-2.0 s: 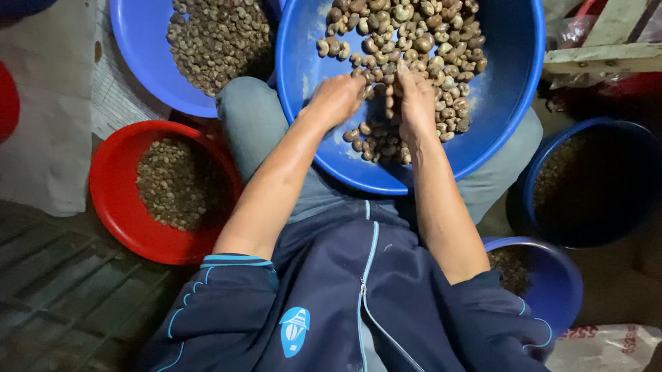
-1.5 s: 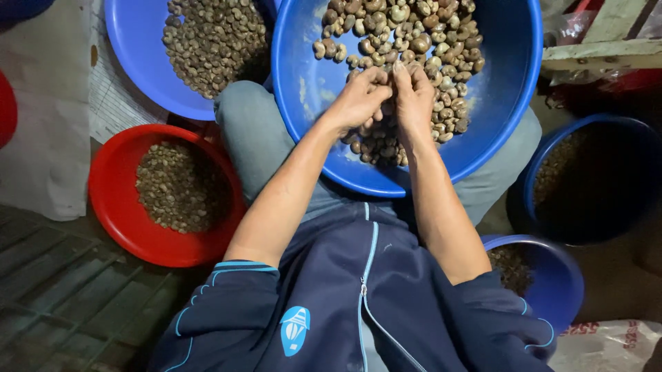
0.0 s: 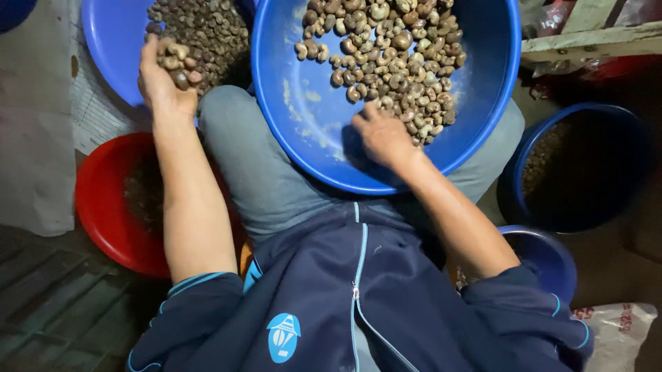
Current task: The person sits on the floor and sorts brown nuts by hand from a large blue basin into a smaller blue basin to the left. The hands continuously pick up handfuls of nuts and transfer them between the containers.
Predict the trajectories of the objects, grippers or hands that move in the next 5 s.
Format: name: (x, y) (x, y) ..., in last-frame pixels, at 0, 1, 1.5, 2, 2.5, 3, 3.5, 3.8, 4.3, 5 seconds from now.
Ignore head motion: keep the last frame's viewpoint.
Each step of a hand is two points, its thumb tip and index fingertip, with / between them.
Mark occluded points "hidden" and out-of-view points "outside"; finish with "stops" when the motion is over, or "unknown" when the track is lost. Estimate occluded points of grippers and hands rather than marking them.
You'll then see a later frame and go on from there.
handful of brown nuts: hidden hidden hidden hidden (429, 117) (421, 116) (413, 114) (408, 113) (414, 109) (423, 102)
left hand: (149, 38)/(165, 46) (350, 88)/(355, 71) (347, 111)/(347, 103) (347, 147)/(342, 136) (373, 114)/(374, 119) (373, 121)/(363, 115) (355, 112)/(353, 104) (364, 91)/(361, 95) (369, 82)/(368, 86) (378, 102)/(370, 100)
right hand: (373, 130)/(361, 119) (403, 137)/(401, 129) (364, 156)/(370, 144) (372, 154)/(370, 139) (438, 94)/(433, 102) (389, 129)/(401, 126) (378, 121)/(390, 118) (411, 89)/(407, 104) (375, 122)/(381, 111) (440, 71)/(428, 92)

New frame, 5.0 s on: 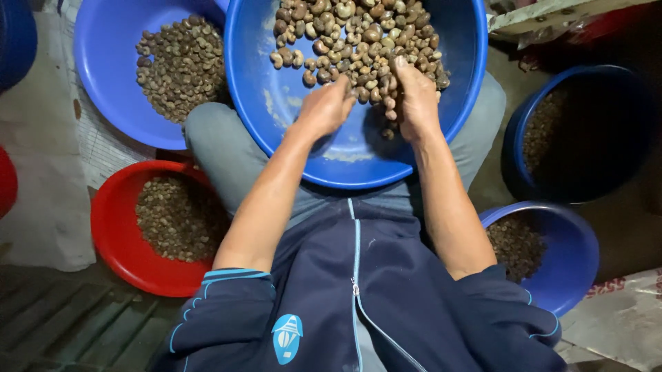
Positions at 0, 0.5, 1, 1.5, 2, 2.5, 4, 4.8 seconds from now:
handful of brown nuts: (391, 93) (318, 73) (345, 81) (370, 88) (365, 79) (329, 81) hidden hidden
left hand: (355, 99)/(347, 97) (317, 46)/(322, 57) (326, 86)/(318, 84) (326, 92)/(323, 86) (346, 77)/(354, 80) (314, 53)/(339, 67) (149, 43)/(136, 29) (329, 81)/(329, 72)
right hand: (402, 60)/(395, 82) (347, 104)/(341, 83) (346, 83)/(350, 80) (379, 53)/(354, 60) (405, 39)/(380, 47) (353, 68)/(334, 60) (393, 112)/(401, 95) (390, 114)/(398, 100)

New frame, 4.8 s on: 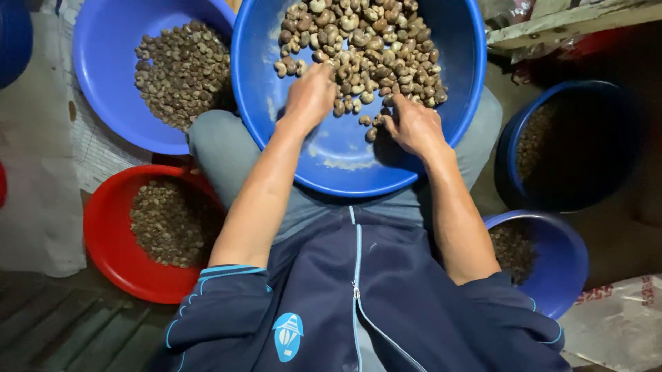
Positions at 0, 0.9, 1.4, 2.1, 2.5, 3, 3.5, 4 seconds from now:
left hand: (330, 87)/(331, 78) (324, 66)/(321, 56) (349, 77)/(337, 64) (326, 55)/(329, 64) (336, 99)/(333, 99) (330, 81)/(326, 82) (327, 103)/(323, 96) (339, 87)/(331, 89)
right hand: (389, 120)/(398, 106) (388, 121)/(398, 108) (388, 121)/(397, 110) (363, 105)/(364, 96) (382, 74)/(378, 60) (357, 103)/(367, 98) (384, 63)/(372, 66) (359, 96)/(363, 81)

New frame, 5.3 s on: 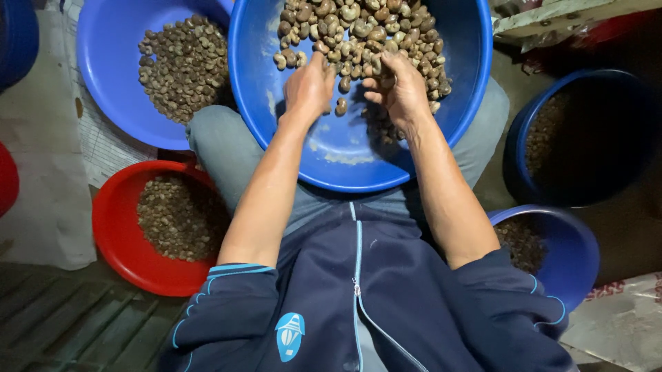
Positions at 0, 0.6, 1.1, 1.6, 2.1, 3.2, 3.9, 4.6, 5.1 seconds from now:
handful of brown nuts: (384, 81) (324, 80) (296, 76) (147, 76) hidden hidden hidden hidden hidden
left hand: (331, 74)/(323, 72) (306, 48)/(332, 68) (287, 42)/(304, 53) (107, 65)/(130, 54) (173, 45)/(167, 30) (354, 96)/(357, 78) (343, 107)/(346, 105) (360, 137)/(355, 125) (360, 127)/(357, 119)
right hand: (387, 54)/(381, 57) (334, 73)/(325, 45) (369, 78)/(365, 65) (396, 127)/(410, 116) (385, 129)/(386, 113) (378, 119)/(390, 116) (396, 91)/(401, 105) (386, 85)/(392, 95) (384, 82)/(389, 91)

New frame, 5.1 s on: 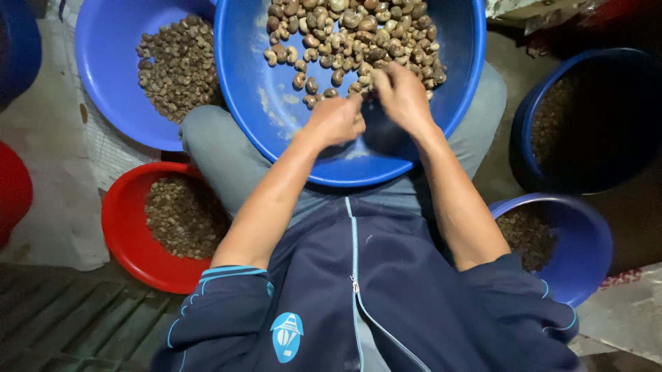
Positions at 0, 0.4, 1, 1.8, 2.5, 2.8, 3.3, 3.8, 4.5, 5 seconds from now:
handful of brown nuts: hidden hidden (399, 73) (399, 74) (399, 75) (400, 74) (344, 85) (309, 73) hidden hidden
left hand: (355, 122)/(352, 113) (337, 71)/(346, 81) (356, 91)/(350, 87) (319, 43)/(335, 51) (350, 105)/(345, 98) (348, 102)/(346, 97) (333, 55)/(360, 69) (296, 39)/(314, 50) (140, 65)/(114, 59) (282, 57)/(287, 42)
right hand: (376, 75)/(382, 83) (362, 91)/(368, 84) (408, 38)/(398, 53) (369, 86)/(381, 83) (410, 38)/(400, 49) (415, 41)/(401, 52) (366, 58)/(344, 65) (368, 94)/(362, 93) (350, 145)/(351, 136) (356, 143)/(358, 134)

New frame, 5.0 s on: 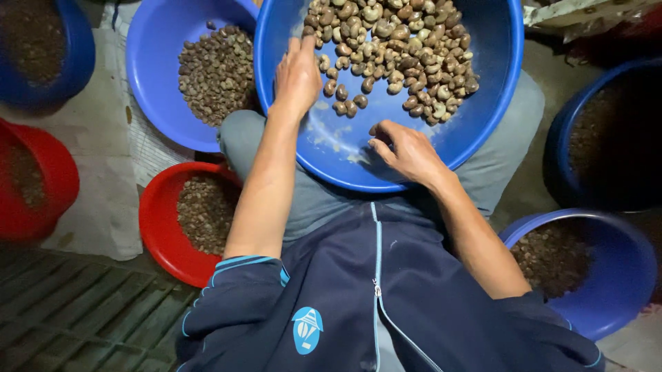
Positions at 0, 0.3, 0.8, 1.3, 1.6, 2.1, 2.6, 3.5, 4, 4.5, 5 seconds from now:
handful of brown nuts: hidden hidden hidden hidden (298, 50) (322, 82) (325, 87) (315, 72) (306, 60) (325, 69) (341, 77)
handful of brown nuts: hidden hidden hidden hidden hidden hidden hidden hidden hidden (371, 92) (381, 66)
left hand: (307, 61)/(313, 46) (316, 81)/(318, 60) (318, 49)/(316, 40) (338, 64)/(332, 58) (284, 28)/(310, 25) (322, 70)/(312, 41) (324, 77)/(306, 60) (327, 93)/(317, 84) (297, 42)/(313, 42) (330, 60)/(322, 50) (351, 66)/(352, 61)
right hand: (375, 144)/(377, 136) (373, 145)/(374, 136) (372, 145)/(374, 137) (362, 144)/(361, 131) (330, 129)/(315, 112) (367, 136)/(367, 106) (351, 123)/(347, 105) (366, 64)/(369, 79) (342, 85)/(330, 66) (366, 64)/(362, 76) (406, 47)/(381, 49)

